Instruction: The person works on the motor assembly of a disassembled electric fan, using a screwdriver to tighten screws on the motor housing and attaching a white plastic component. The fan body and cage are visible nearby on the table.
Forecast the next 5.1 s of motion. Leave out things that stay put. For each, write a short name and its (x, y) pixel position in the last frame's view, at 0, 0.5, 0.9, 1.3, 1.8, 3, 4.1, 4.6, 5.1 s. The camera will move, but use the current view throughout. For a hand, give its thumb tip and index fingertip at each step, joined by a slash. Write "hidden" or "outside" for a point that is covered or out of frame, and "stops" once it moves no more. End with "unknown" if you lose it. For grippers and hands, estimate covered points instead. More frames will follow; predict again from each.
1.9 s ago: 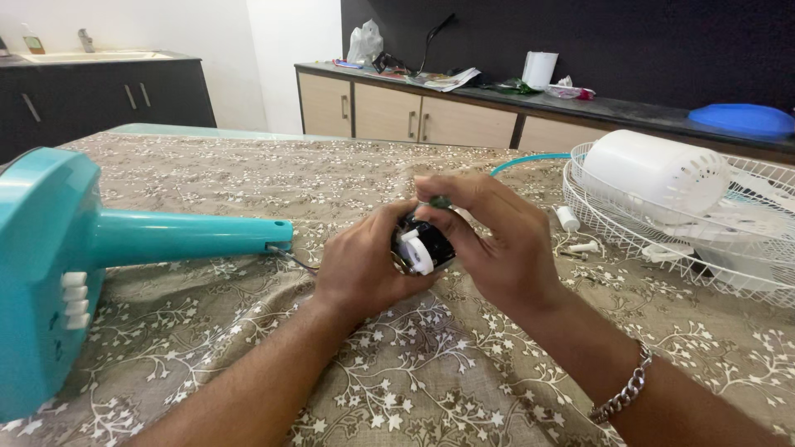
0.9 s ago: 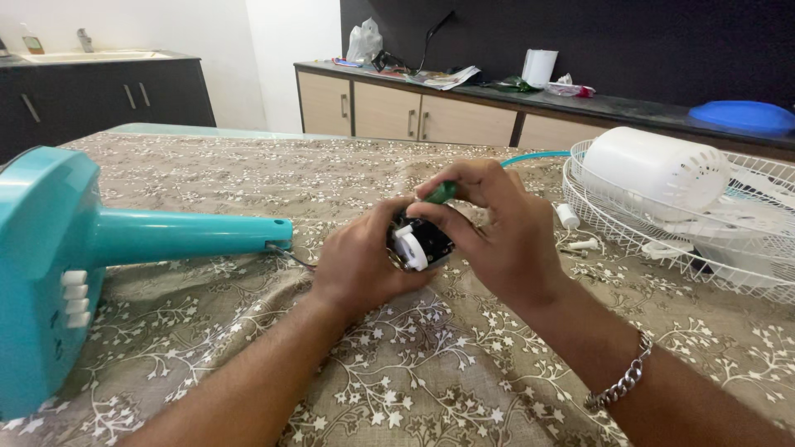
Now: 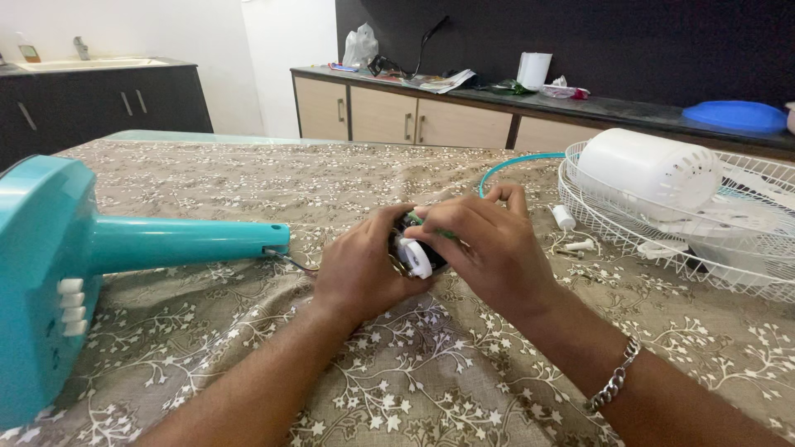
fan motor with black gearbox: (415, 248) (420, 233) (420, 233) (423, 235) (422, 235) (439, 244) (435, 243) (386, 212) (394, 217)
green-handled screwdriver: (422, 222) (497, 123) (467, 200) (460, 216) (447, 224) (455, 239) (491, 244) (516, 265) (527, 277)
left hand: (434, 277)/(406, 207) (433, 277)/(402, 202) (434, 275)/(407, 196) (437, 271)/(411, 191) (428, 274)/(413, 190) (436, 278)/(429, 206) (418, 273)/(425, 205) (411, 247)/(366, 178) (416, 254)/(375, 183)
right hand: (415, 241)/(432, 221) (499, 135)/(516, 142) (464, 205)/(460, 216) (458, 233)/(452, 212) (454, 240)/(471, 246) (466, 249)/(487, 280) (488, 236)/(478, 271) (512, 272)/(521, 264) (442, 262)/(440, 209)

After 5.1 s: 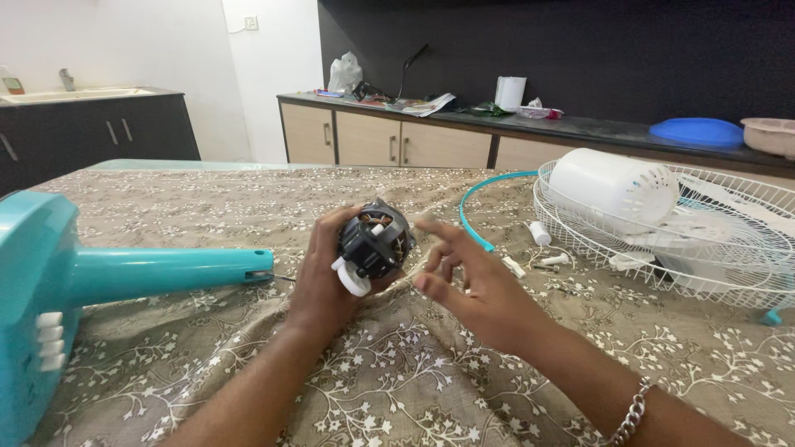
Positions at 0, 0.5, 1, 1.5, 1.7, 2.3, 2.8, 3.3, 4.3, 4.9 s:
fan motor with black gearbox: (374, 242) (395, 257) (420, 274) (422, 269) (414, 264) (412, 268) (406, 270) (410, 268) (413, 279) (426, 282)
green-handled screwdriver: (499, 291) (513, 306) stops
white plastic motor bracket: (305, 281) (305, 281) (305, 281) (305, 281) (305, 281) (305, 281) (337, 288) (327, 295) (327, 295) (348, 273)
left hand: (397, 277)/(355, 210) (388, 288)/(385, 219) (399, 298)/(415, 233) (397, 314)/(406, 223) (369, 249)/(366, 227) (310, 251)/(312, 231) (337, 271)/(322, 248) (304, 267)/(314, 256) (313, 289)/(336, 272) (338, 297)/(324, 300)
right hand: (420, 285)/(417, 233) (394, 296)/(429, 238) (409, 304)/(442, 254) (418, 292)/(444, 253) (426, 290)/(451, 243) (420, 305)/(441, 245) (436, 272)/(449, 258) (440, 271)/(450, 264) (383, 263)/(392, 248) (403, 248)/(433, 236)

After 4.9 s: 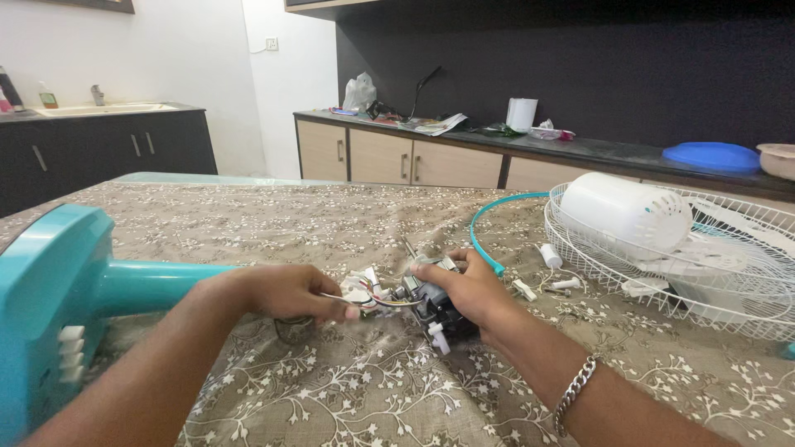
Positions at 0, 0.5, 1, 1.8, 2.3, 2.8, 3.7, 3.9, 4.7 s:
fan motor with black gearbox: (437, 302) (430, 294) (442, 292) (432, 292) (432, 293) (431, 296) (425, 295) (426, 294) (408, 296)
white plastic motor bracket: (361, 292) (400, 262) stops
small metal screw: hidden hidden hidden hidden hidden hidden (560, 294) (525, 294) (418, 292)
left hand: (350, 316)/(336, 318) (382, 267)/(353, 248) (468, 346)/(417, 247) (448, 355)/(405, 250) (423, 349)/(406, 254) (428, 347)/(433, 271) (411, 334)/(414, 268) (415, 338)/(405, 282) (409, 326)/(401, 291)
right hand: (415, 268)/(444, 256) (443, 267)/(446, 263) (569, 302)/(574, 296) (566, 312)/(567, 306) (566, 312)/(569, 308) (560, 314)/(567, 309) (569, 299)/(569, 300) (532, 300)/(536, 297) (431, 302)/(425, 290)

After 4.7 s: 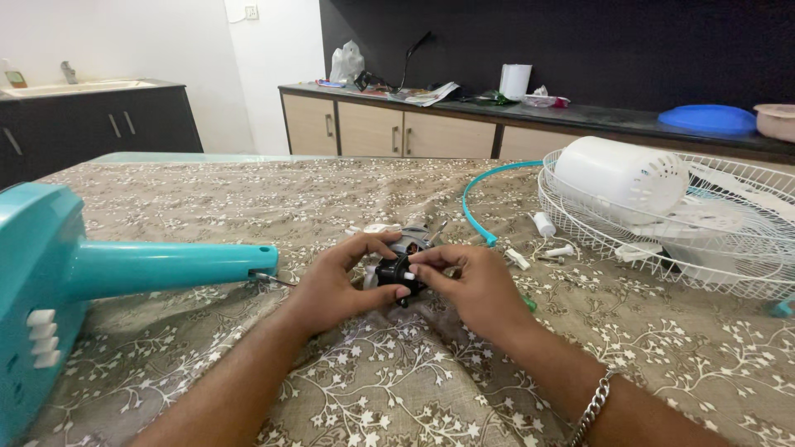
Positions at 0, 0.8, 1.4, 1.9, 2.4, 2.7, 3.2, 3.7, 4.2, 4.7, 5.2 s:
green-handled screwdriver: (529, 303) (529, 303) (529, 303) (500, 289) (456, 228) (448, 257) (449, 275) (454, 270) (443, 279) (443, 273) (461, 263)
small metal screw: (409, 263) (408, 261) hidden hidden (396, 244) (401, 259) (398, 260) (398, 261) (398, 261) (398, 261) hidden
left hand: (400, 297)/(391, 262) (399, 294)/(390, 264) (394, 280)/(384, 262) (395, 265)/(381, 259) (398, 265)/(385, 253) (396, 268)/(386, 254) (394, 271)/(392, 256) (392, 273)/(390, 259) (392, 277)/(397, 253) (393, 279)/(395, 254) (397, 282)/(395, 256)
right hand: (422, 272)/(416, 260) (419, 268)/(414, 261) (411, 269)/(428, 264) (499, 299)/(513, 296) (441, 239)/(444, 226) (443, 260)/(446, 249) (435, 275)/(445, 268) (435, 276)/(449, 266) (435, 277)/(449, 272) (437, 283)/(461, 272) (461, 239)/(480, 289)

